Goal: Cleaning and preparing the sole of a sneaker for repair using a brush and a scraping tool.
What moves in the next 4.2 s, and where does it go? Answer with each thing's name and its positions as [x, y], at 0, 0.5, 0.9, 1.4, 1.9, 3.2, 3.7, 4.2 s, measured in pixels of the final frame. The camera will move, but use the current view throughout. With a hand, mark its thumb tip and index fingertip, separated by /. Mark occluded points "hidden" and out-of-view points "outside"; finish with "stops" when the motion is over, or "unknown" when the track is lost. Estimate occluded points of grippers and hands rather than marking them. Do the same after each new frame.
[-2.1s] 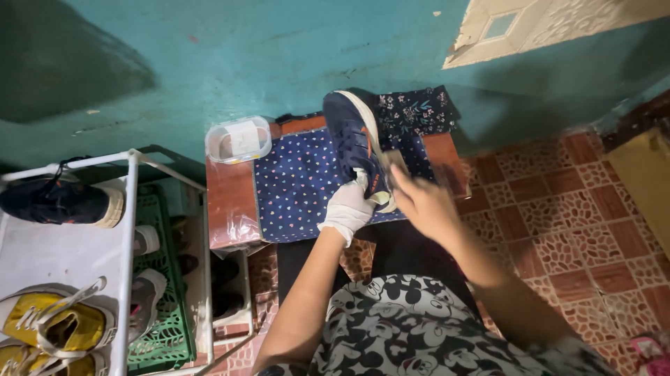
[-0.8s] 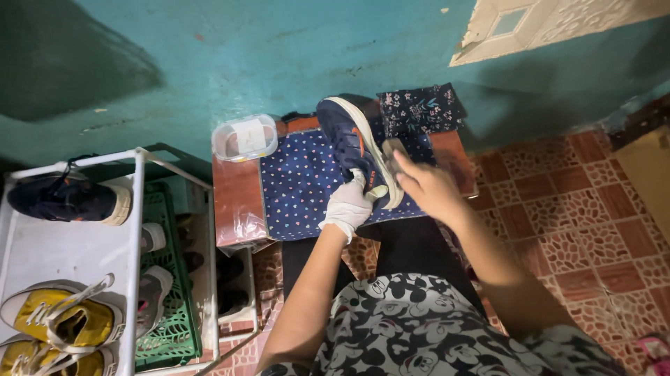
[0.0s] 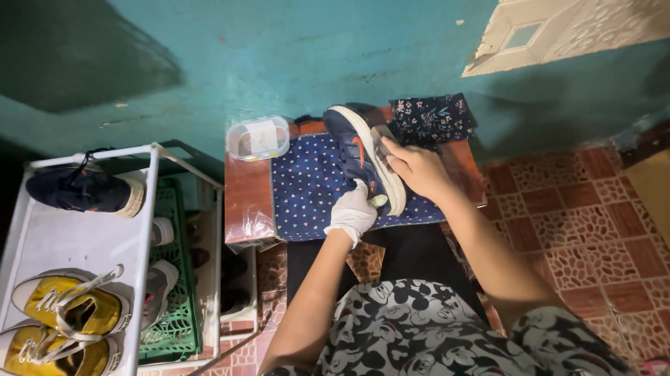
wooden shoe brush: [384, 144] [403, 178] [403, 184] [397, 162] [396, 165] [389, 156] [390, 163] [395, 182]
right hand: [391, 161]/[381, 143] [407, 207]/[396, 181] [402, 214]/[395, 189] [399, 184]/[395, 158] [397, 191]/[392, 164] [389, 179]/[385, 154] [393, 188]/[384, 162] [399, 213]/[389, 184]

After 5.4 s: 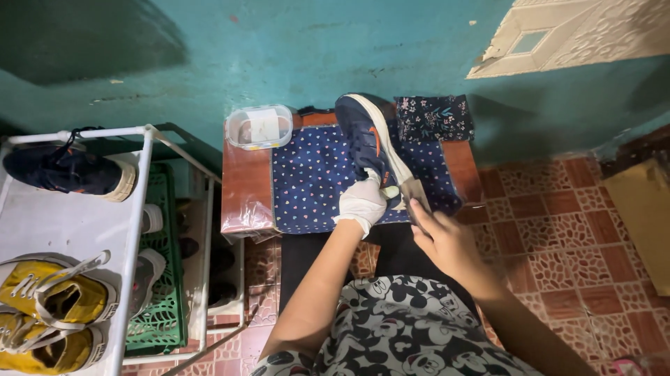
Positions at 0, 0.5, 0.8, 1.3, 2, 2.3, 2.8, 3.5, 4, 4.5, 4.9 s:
navy sneaker with orange logo: [368, 144] [370, 146] [371, 148] [371, 149] [382, 150] [378, 148] [380, 150] [375, 146] [378, 147] [378, 148] [390, 153]
wooden shoe brush: [415, 198] [417, 182] [423, 194] [416, 187] [432, 183] [427, 180] [434, 175] [420, 195] [435, 184] [437, 181] [424, 199]
left hand: [386, 188]/[376, 184] [387, 189]/[376, 186] [388, 192]/[380, 192] [401, 204]/[372, 175] [396, 201]/[384, 196] [392, 203]/[379, 198] [392, 205]/[377, 201] [397, 196]/[381, 197] [400, 195]/[383, 199] [397, 197]/[384, 200] [419, 206]/[395, 201]
right hand: [413, 229]/[408, 204] [414, 210]/[411, 185] [423, 220]/[421, 196] [414, 216]/[415, 191] [420, 208]/[430, 177] [421, 205]/[428, 179] [428, 196]/[434, 173] [411, 221]/[419, 188] [423, 210]/[437, 178] [431, 200]/[439, 179] [430, 211]/[430, 194]

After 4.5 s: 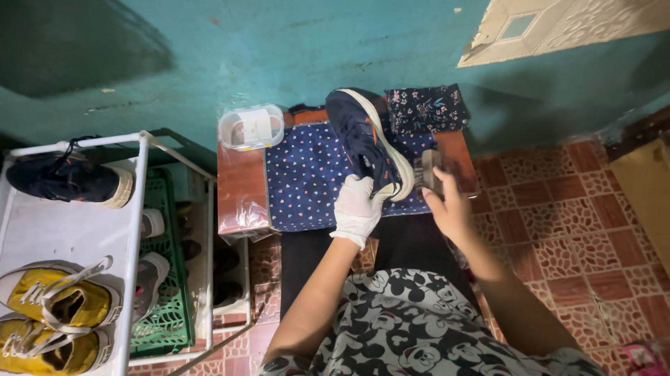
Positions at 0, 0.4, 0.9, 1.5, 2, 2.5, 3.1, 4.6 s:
navy sneaker with orange logo: [367, 142] [377, 147] [376, 157] [383, 156] [378, 159] [382, 162] [377, 161] [376, 163]
wooden shoe brush: [429, 172] [416, 191] [415, 193] [416, 195] [418, 195] [421, 190] [438, 178] [409, 191]
left hand: [388, 191]/[375, 194] [407, 200]/[384, 196] [345, 164]/[340, 158] [398, 179]/[387, 165] [361, 155]/[350, 140] [398, 175]/[382, 140] [384, 157]/[389, 141] [375, 151]/[375, 150]
right hand: [423, 193]/[432, 170] [423, 203]/[423, 186] [422, 207]/[423, 189] [424, 209]/[426, 192] [425, 209]/[427, 191] [429, 208]/[429, 185] [447, 195]/[448, 171] [422, 218]/[412, 198]

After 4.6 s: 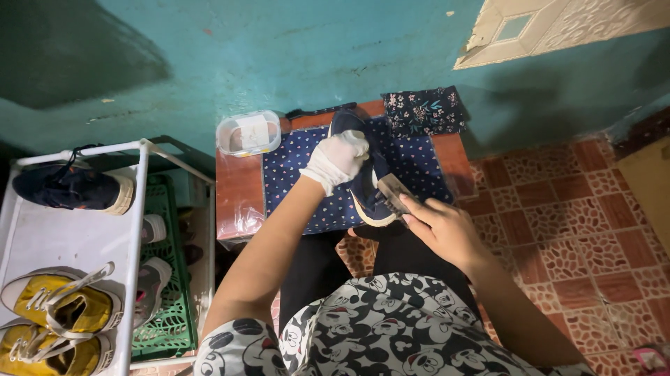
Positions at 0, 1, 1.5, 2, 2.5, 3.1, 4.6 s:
navy sneaker with orange logo: [364, 167] [356, 169] [352, 170] [351, 169] [350, 169] [351, 171] [342, 168]
wooden shoe brush: [395, 194] [391, 189] [382, 180] [379, 178] [384, 190] [383, 194] [366, 176]
left hand: [363, 155]/[363, 154] [360, 148]/[353, 134] [355, 145]/[348, 134] [349, 148]/[342, 138] [345, 149]/[340, 140] [343, 153]/[337, 143] [328, 161]/[317, 153]
right hand: [408, 221]/[398, 201] [408, 211]/[397, 189] [402, 191]/[391, 172] [389, 196]/[384, 167] [397, 208]/[391, 178] [399, 209]/[394, 185] [378, 193]/[376, 167]

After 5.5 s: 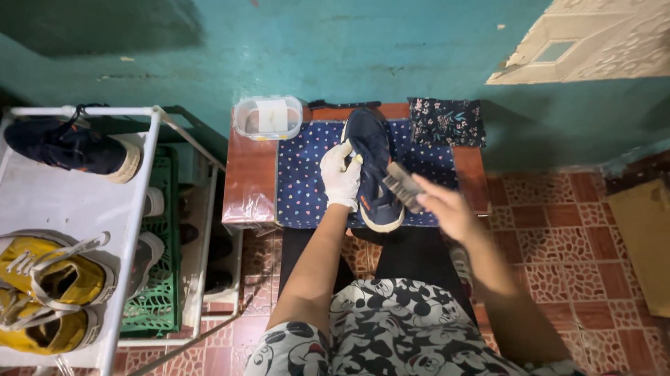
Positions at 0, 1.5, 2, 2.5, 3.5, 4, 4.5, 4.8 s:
navy sneaker with orange logo: [373, 168] [379, 166] [385, 166] [379, 161] [346, 174] stops
wooden shoe brush: [405, 187] [410, 223] [419, 229] [455, 201] [452, 198] [419, 173] stops
left hand: [363, 157]/[352, 145] [391, 177]/[354, 122] [383, 160]/[378, 128] [398, 202]/[389, 188] [410, 159]/[389, 177] [402, 162]/[389, 184] stops
right hand: [418, 198]/[413, 178] [418, 235]/[422, 212] [427, 239]/[430, 219] [459, 220]/[464, 206] [454, 212]/[450, 204] [413, 188]/[426, 161] [423, 189]/[430, 168] [424, 190]/[431, 168]

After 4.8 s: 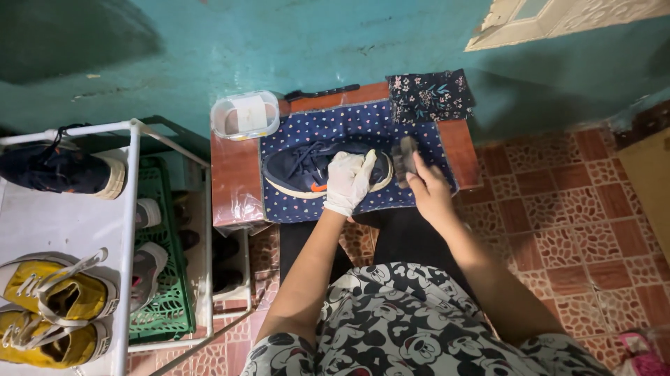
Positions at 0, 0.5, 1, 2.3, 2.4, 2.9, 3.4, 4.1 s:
wooden shoe brush: [405, 161] [405, 162] [399, 159] [386, 140] [391, 144] [389, 145] [388, 146] [402, 155]
right hand: [408, 179]/[414, 155] [401, 184]/[405, 158] [395, 182]/[398, 155] [391, 156]/[386, 131] [395, 166]/[392, 138] [393, 165]/[389, 137] [395, 163]/[390, 138] [412, 171]/[406, 148]

